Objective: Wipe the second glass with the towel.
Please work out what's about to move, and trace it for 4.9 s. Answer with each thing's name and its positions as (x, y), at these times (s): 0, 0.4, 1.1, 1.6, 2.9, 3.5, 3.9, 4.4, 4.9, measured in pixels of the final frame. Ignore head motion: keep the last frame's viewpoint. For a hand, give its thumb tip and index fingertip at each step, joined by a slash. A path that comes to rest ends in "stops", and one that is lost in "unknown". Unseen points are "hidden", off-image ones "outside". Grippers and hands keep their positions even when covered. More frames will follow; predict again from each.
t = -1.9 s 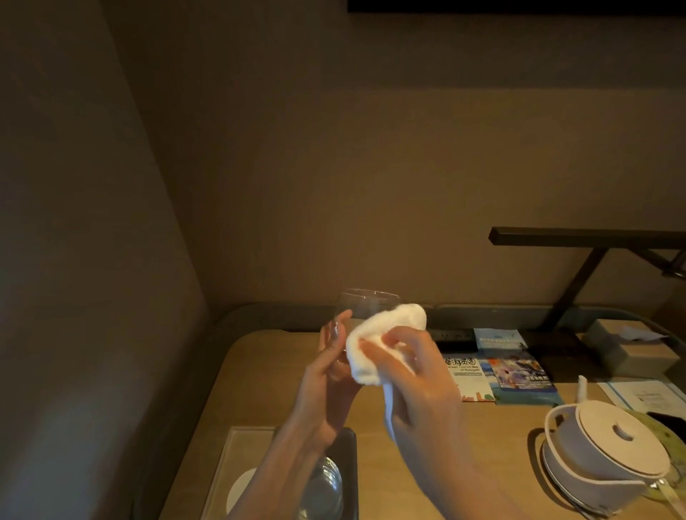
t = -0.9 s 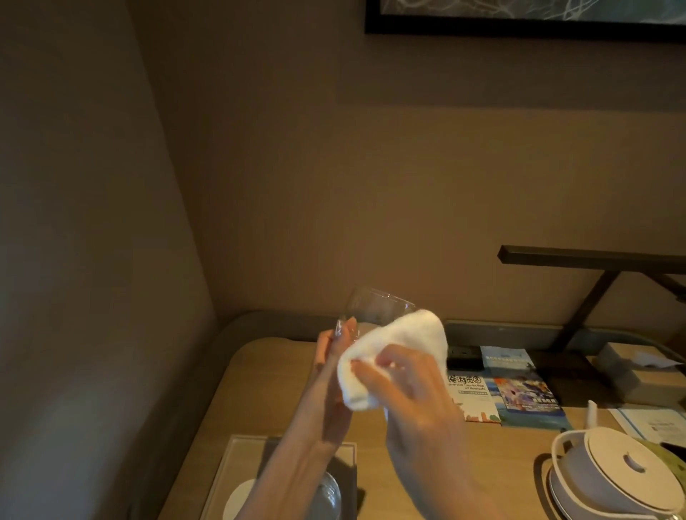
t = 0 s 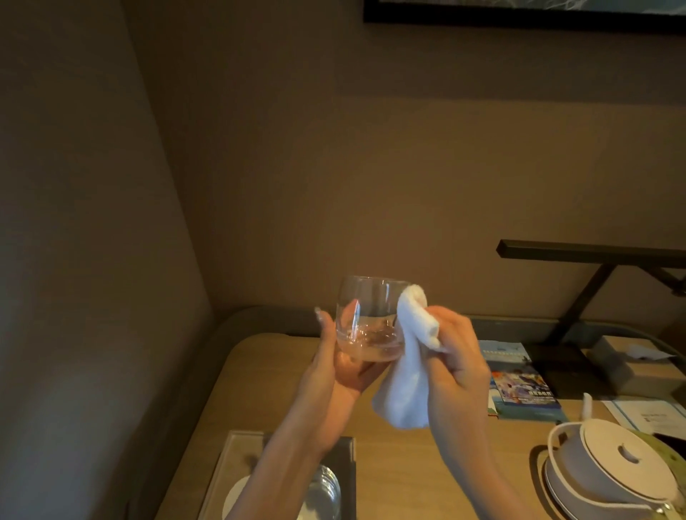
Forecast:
clear drinking glass: (372, 318) (371, 316) (386, 313) (388, 324) (400, 338) (385, 325) (355, 330) (355, 341) (378, 345)
small white towel: (408, 359) (414, 360) (412, 367) (417, 370) (429, 369) (435, 369) (436, 352) (404, 356) (402, 351)
left hand: (333, 313)/(369, 305) (390, 358)/(379, 320) (378, 330)/(357, 287) (412, 371)/(375, 297) (414, 366)/(387, 316) (362, 305)/(397, 308) (341, 317)/(366, 319) (365, 347)/(359, 311) (390, 363)/(378, 314)
right hand: (422, 348)/(404, 318) (421, 342)/(413, 320) (413, 333)/(407, 309) (416, 333)/(408, 304) (420, 334)/(413, 309) (415, 326)/(403, 309) (438, 324)/(429, 309) (377, 346)/(377, 330) (373, 392)/(369, 357)

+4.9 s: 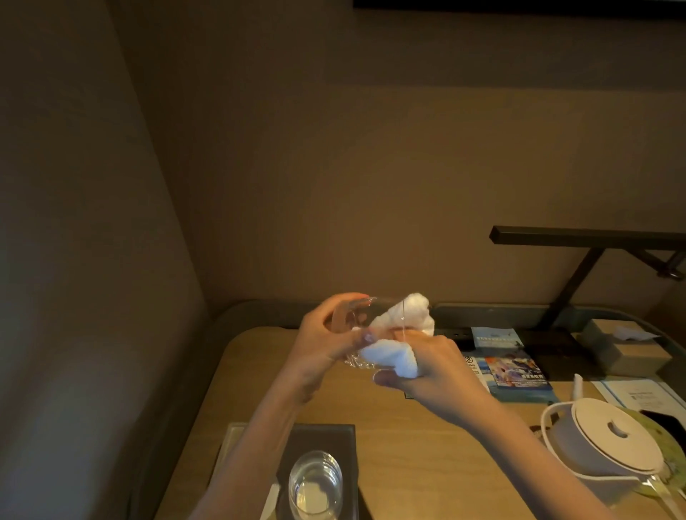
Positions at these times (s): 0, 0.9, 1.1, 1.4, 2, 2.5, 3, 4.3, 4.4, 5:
clear drinking glass: (376, 330) (388, 330) (389, 327) (381, 334) (382, 330) (392, 329) (384, 337) (353, 342) (359, 349) (366, 358)
small white towel: (400, 336) (397, 359) (400, 352) (398, 345) (402, 352) (408, 357) (393, 363) (445, 337) (446, 325) (387, 351)
left hand: (389, 347)/(375, 300) (356, 298)/(377, 302) (346, 293)/(380, 289) (352, 289)/(391, 327) (344, 290)/(382, 343) (368, 314)/(376, 288) (357, 303)/(374, 302) (320, 305)/(347, 325) (341, 312)/(353, 325) (351, 321)/(366, 328)
right hand: (373, 376)/(368, 343) (397, 337)/(375, 342) (402, 327)/(389, 325) (368, 361)/(369, 335) (385, 350)/(383, 337) (408, 320)/(385, 330) (385, 340)/(369, 333) (476, 306)/(444, 300) (448, 314)/(416, 295) (368, 333)/(353, 337)

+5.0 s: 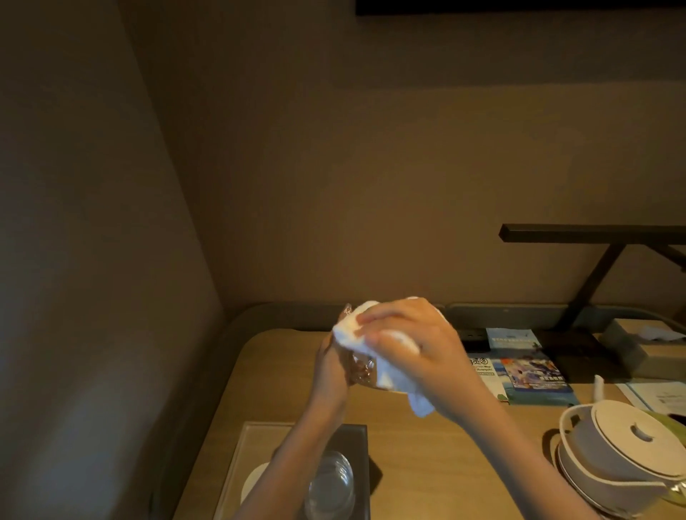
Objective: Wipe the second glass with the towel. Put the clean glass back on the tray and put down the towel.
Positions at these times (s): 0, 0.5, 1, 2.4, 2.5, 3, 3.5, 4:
clear drinking glass: (373, 356) (380, 321) (386, 336) (276, 423) (257, 444) (260, 477) (271, 480) (261, 483)
small white towel: (391, 348) (405, 381) (423, 367) (403, 453) (393, 456) (413, 484) (414, 486) (412, 493)
left hand: (358, 320)/(373, 327) (346, 304)/(371, 304) (403, 391)/(365, 321) (301, 461)/(267, 416) (286, 479)/(254, 434) outside/(249, 465) outside/(259, 466) outside/(250, 474)
right hand: (372, 330)/(358, 335) (402, 318)/(392, 328) (433, 316)/(396, 325) (413, 413)/(391, 413) (402, 408)/(397, 429) (410, 456)/(409, 449) (418, 463)/(422, 455) (416, 472)/(419, 464)

